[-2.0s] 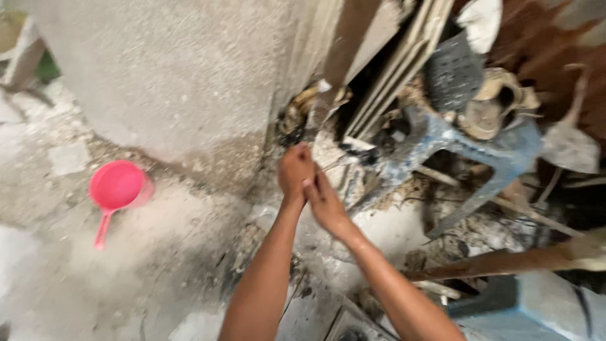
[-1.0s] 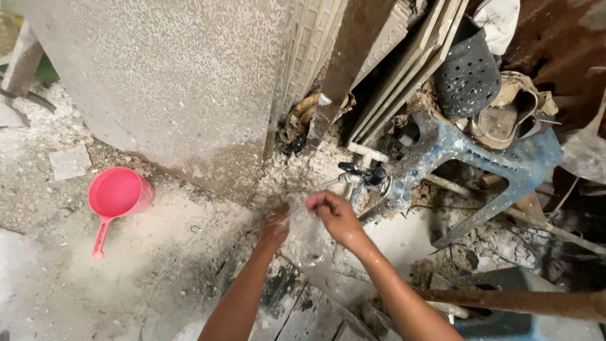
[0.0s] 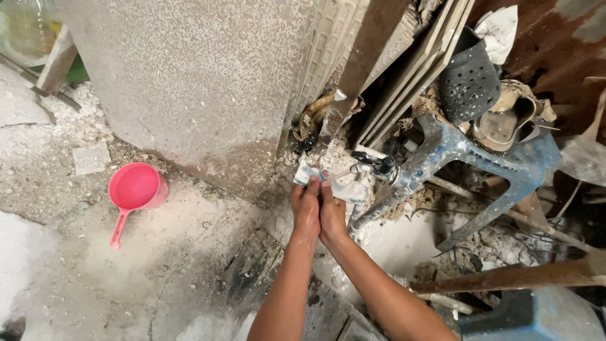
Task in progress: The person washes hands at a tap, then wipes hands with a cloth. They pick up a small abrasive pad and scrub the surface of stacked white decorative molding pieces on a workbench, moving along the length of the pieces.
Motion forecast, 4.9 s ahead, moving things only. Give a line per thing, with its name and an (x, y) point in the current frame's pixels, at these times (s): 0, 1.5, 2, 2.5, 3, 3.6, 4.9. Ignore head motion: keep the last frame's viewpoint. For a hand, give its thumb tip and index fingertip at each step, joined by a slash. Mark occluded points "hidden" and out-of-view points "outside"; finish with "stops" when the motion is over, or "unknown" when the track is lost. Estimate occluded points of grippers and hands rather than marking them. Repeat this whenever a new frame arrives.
blue flat scraper: (328, 182) (332, 185) (326, 179) (322, 179) (322, 200) (330, 191) (324, 154)
left hand: (315, 177)/(320, 175) (329, 192)/(326, 173) (321, 185)/(325, 169) (313, 182)/(318, 164) (318, 173)/(315, 168) (311, 165)/(324, 166) (308, 166)/(313, 152)
right hand: (327, 183)/(310, 192) (341, 171)/(331, 170) (335, 178)/(329, 164) (328, 183)/(322, 177) (327, 180)/(317, 176) (336, 182)/(325, 180) (329, 165)/(335, 162)

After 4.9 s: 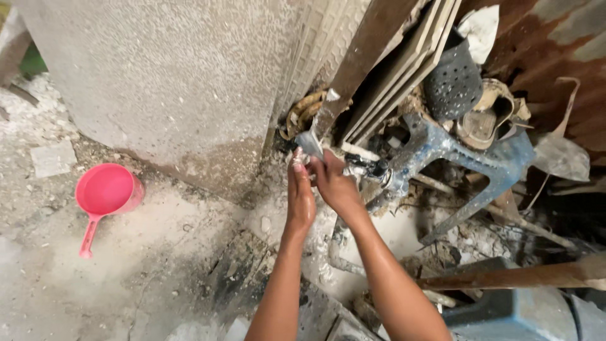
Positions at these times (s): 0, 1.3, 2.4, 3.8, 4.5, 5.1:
blue flat scraper: (311, 152) (318, 167) (322, 198) (330, 172) (331, 209) hidden
left hand: (296, 165)/(300, 149) (318, 168)/(308, 155) (329, 193)/(322, 175) (321, 176)/(321, 178) (293, 270)/(291, 265) unknown
right hand: (317, 163)/(322, 159) (326, 178)/(314, 181) (327, 155)/(315, 159) (310, 155)/(296, 163) (303, 236)/(299, 241) unknown

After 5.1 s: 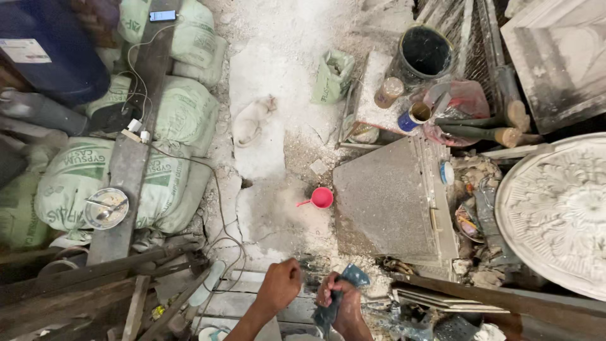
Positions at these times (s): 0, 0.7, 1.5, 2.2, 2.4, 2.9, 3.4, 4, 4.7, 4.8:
blue flat scraper: (339, 296) (340, 278) (266, 188) outside outside outside outside outside outside outside
left hand: (299, 271)/(296, 272) (304, 287)/(310, 283) (255, 208)/(255, 199) (283, 9)/(285, 11) outside outside outside outside outside outside
right hand: (333, 283)/(333, 287) (407, 289)/(396, 263) (369, 224)/(365, 248) (331, 42)/(334, 39) outside outside outside outside outside outside

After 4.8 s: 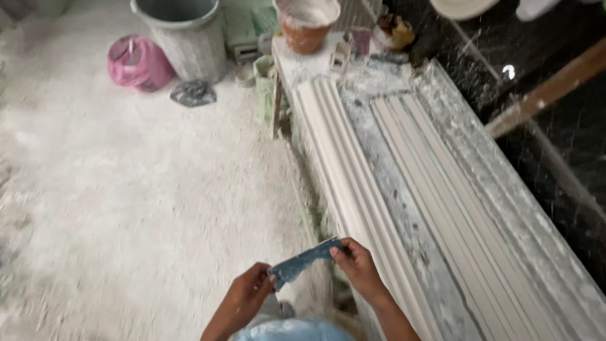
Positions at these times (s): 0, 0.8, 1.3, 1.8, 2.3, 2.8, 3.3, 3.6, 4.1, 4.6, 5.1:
blue flat scraper: (303, 261) (361, 58) (361, 56) (365, 49) stops
pale grey cloth: (536, 8) (536, 8) (536, 8) outside (386, 42) (271, 123) (219, 167) (223, 128) (207, 89) (207, 56) (204, 55)
left hand: (275, 276)/(276, 281) (355, 68)/(353, 71) (366, 64)/(372, 71) (368, 77)/(376, 79) (380, 23)/(385, 45) (270, 128)/(265, 144) (212, 106)/(208, 111) (212, 96)/(232, 88) (205, 50)/(213, 51) outside (201, 43)/(223, 47)
right hand: (334, 253)/(333, 254) (397, 131)/(393, 131) (450, 82)/(452, 83) outside (322, 61)/(339, 83) (250, 117)/(269, 137) (237, 212)/(246, 224) (215, 118)/(228, 129) (192, 106)/(223, 110) (258, 53)/(254, 64) outside/(256, 15)

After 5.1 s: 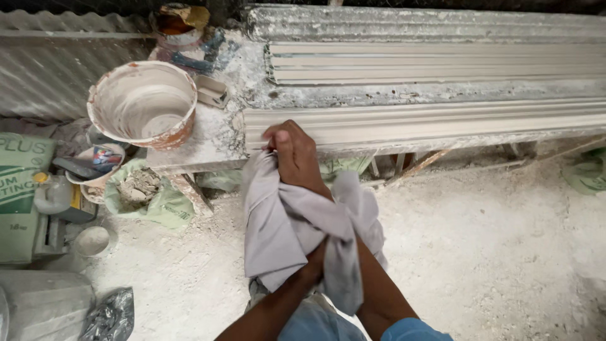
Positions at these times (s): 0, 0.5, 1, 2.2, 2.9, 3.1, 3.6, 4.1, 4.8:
pale grey cloth: (303, 227) (298, 209) (290, 215) (312, 263) (297, 247) (263, 244) (305, 224) (299, 231) (336, 190)
left hand: (314, 220)/(313, 197) (308, 181)/(303, 166) (294, 180)/(291, 167) (332, 254)/(340, 242) (287, 233)/(297, 217) (262, 202)/(280, 180) (298, 184)/(308, 168) (303, 201)/(310, 184) (237, 176)/(281, 162)
right hand: (291, 138)/(275, 149) (313, 199)/(303, 205) (296, 208)/(297, 215) (301, 255)/(290, 258) (318, 204)/(309, 196) (319, 200)/(311, 191) (312, 199)/(304, 189) (308, 199)/(302, 188) (338, 191)/(330, 175)

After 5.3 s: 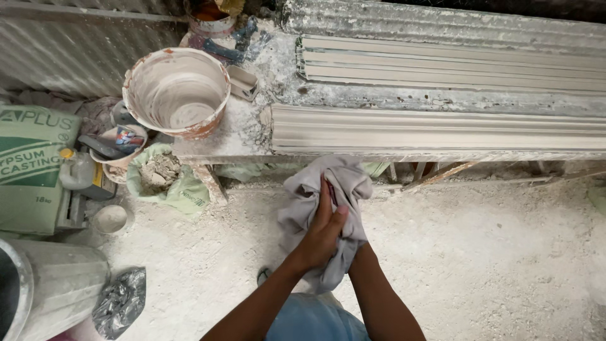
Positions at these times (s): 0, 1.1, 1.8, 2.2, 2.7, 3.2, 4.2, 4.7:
pale grey cloth: (327, 218) (383, 158) outside outside outside outside hidden hidden
plaster-coated orange bucket: (177, 93) (177, 93) (177, 93) (177, 93) (177, 93) (177, 93) (191, 104) (192, 104)
small plaster-coated scoop: (242, 83) (242, 83) (242, 83) (242, 83) (242, 83) (242, 83) (240, 66) (174, 73)
left hand: (346, 206)/(327, 173) (367, 138)/(354, 113) outside outside outside (282, 110)/(276, 100) (147, 125)/(151, 134) (152, 128)/(158, 137)
right hand: (338, 189)/(331, 175) (428, 150)/(416, 134) outside (426, 55)/(421, 50) (416, 68)/(409, 67) (355, 120)/(349, 121) (261, 72)/(255, 71) (203, 80)/(199, 75)

